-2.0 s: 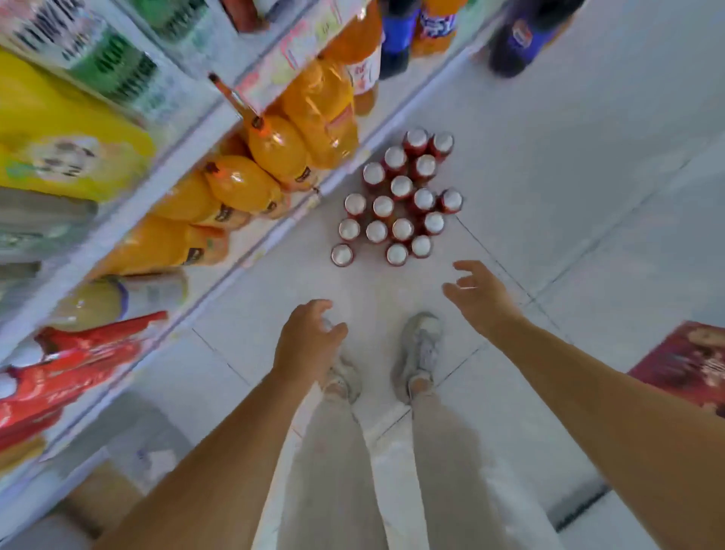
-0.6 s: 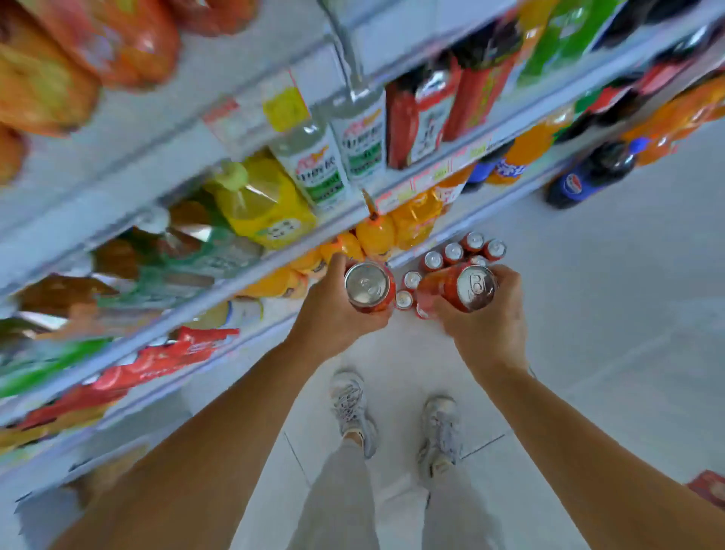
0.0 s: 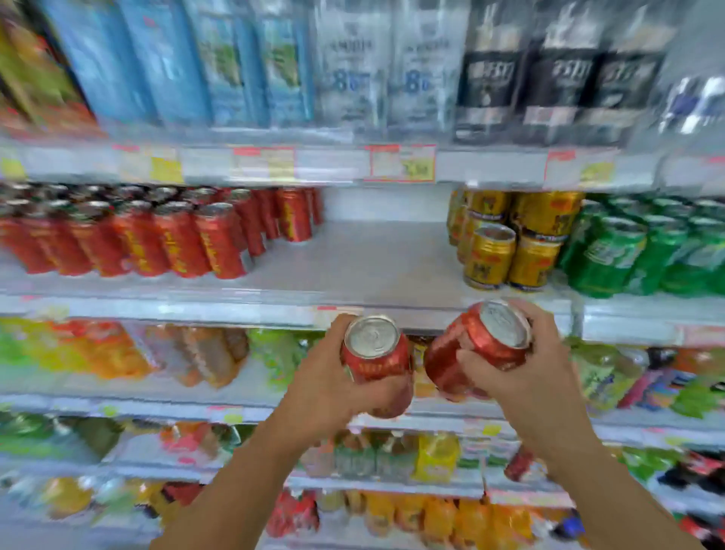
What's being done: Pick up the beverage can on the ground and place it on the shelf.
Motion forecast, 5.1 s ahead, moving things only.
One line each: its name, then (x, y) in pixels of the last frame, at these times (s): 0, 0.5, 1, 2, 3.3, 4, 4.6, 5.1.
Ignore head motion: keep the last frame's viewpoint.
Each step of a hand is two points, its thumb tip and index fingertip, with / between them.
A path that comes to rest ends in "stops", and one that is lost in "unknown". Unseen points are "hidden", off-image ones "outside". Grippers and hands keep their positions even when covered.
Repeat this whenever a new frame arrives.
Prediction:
red beverage can: (378, 365) (193, 273) (191, 253) (276, 246) (269, 234) stops
red beverage can: (477, 349) (307, 244) (295, 234) (289, 211) stops
left hand: (403, 390)/(382, 339) (211, 279)/(191, 248) (209, 260)/(191, 227) (223, 291)/(215, 270) (382, 438)/(389, 423) outside outside outside
right hand: (462, 355)/(493, 312) (287, 245)/(305, 217) (272, 243)/(300, 209) (260, 267)/(286, 228) (477, 441)/(482, 424) outside outside outside

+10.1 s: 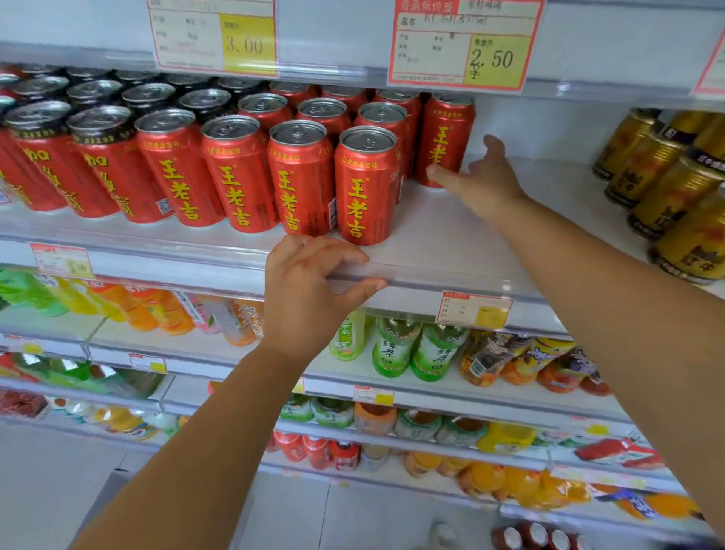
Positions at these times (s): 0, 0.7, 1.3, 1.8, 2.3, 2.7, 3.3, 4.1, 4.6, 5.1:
red beverage can: hidden outside outside outside outside outside (482, 316) (344, 250) (359, 235) (450, 197)
red beverage can: hidden outside outside outside outside outside (688, 325) (465, 178) (435, 163) (443, 125)
left hand: (385, 276)/(364, 259) outside outside outside outside outside/(718, 549) (541, 342)/(485, 266) (383, 256)/(343, 205) (393, 234)/(359, 179) (473, 213)/(440, 137)
right hand: (426, 168)/(479, 138) outside outside outside outside outside (631, 343)/(711, 286) (440, 205)/(483, 140) (422, 187)/(447, 150) (419, 239)/(455, 166)

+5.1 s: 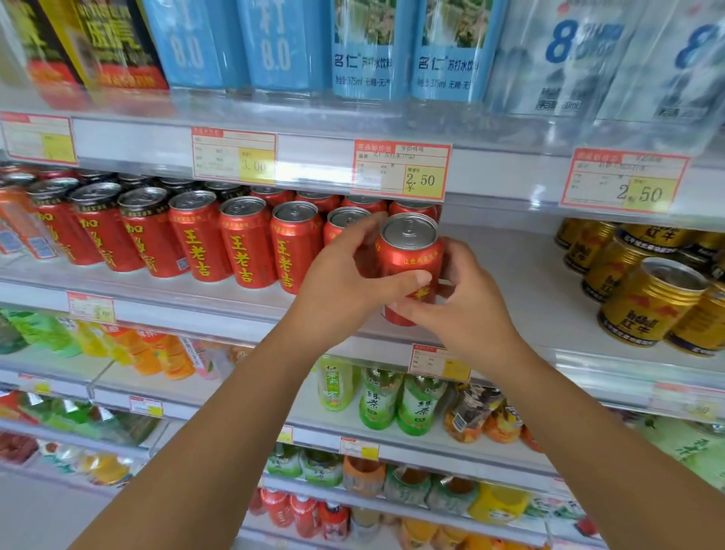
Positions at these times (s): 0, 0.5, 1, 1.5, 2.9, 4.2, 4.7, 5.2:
red beverage can: (409, 268) (403, 262) (407, 252) stops
red beverage can: outside outside outside outside outside outside (377, 355) (414, 321)
red beverage can: outside outside outside outside outside outside (521, 295) (499, 272)
left hand: (426, 281)/(402, 222) (355, 327)/(343, 310) (352, 328)/(341, 299) outside outside outside/(602, 468) (413, 371)/(389, 301) (441, 321)/(408, 271)
right hand: (387, 300)/(415, 244) (370, 283)/(419, 241) (412, 291)/(450, 254) outside outside outside (498, 305)/(538, 251) (476, 281)/(513, 227)

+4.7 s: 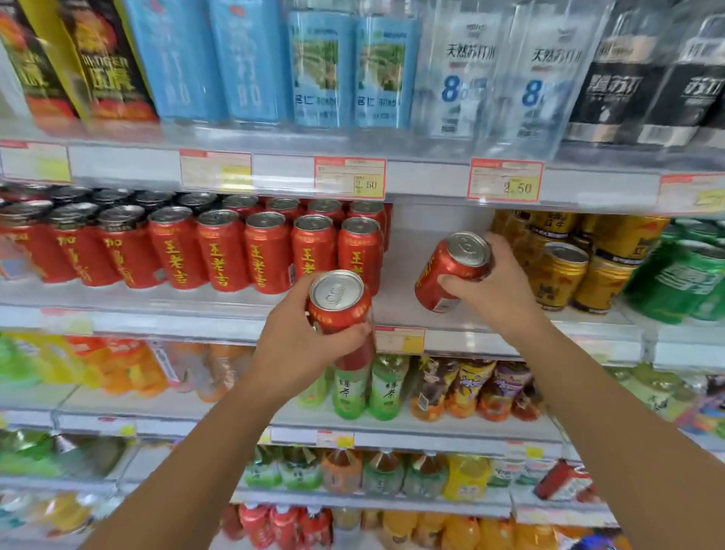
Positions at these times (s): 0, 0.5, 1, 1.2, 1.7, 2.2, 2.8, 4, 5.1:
red beverage can: (342, 319) (371, 295) (362, 295) (361, 283) (360, 281) (392, 271) (431, 249) (411, 221) (411, 221)
red beverage can: (452, 272) (440, 260) (429, 246) (421, 229) (411, 209) (431, 215) (431, 215) hidden hidden
left hand: (372, 332)/(349, 282) (392, 296)/(364, 259) (376, 296)/(358, 259) (376, 287)/(358, 245) (375, 284)/(356, 243) (409, 273)/(381, 229) (381, 322)/(362, 297) (389, 319)/(380, 301) outside
right hand: (437, 284)/(464, 239) (422, 270)/(448, 225) (415, 260)/(436, 236) (412, 240)/(428, 221) (410, 216)/(420, 204) (406, 303)/(393, 242) (416, 267)/(438, 231) (491, 288)/(496, 268) outside

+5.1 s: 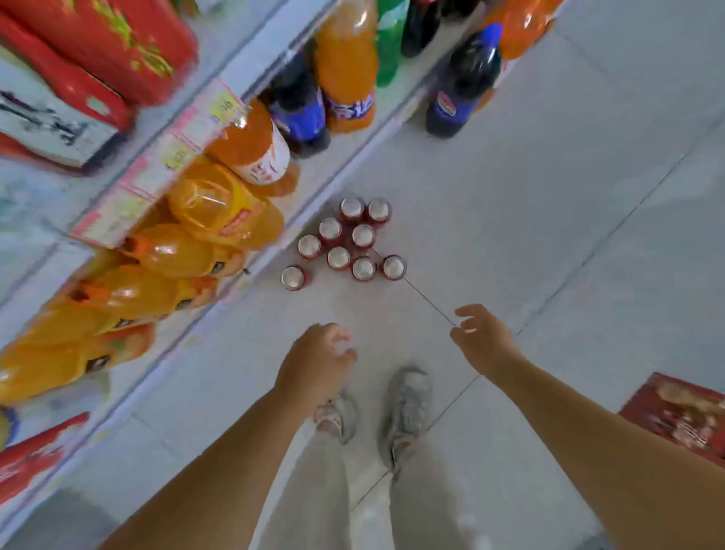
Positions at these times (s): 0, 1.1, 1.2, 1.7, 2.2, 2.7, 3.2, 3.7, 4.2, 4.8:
red beverage can: (392, 268) (415, 274) (428, 275) hidden hidden hidden hidden hidden hidden hidden
left hand: (360, 350)/(357, 339) (374, 292)/(365, 252) (379, 296)/(366, 250) unknown
right hand: (455, 329)/(454, 312) (399, 285)/(421, 267) (407, 290)/(434, 268) unknown

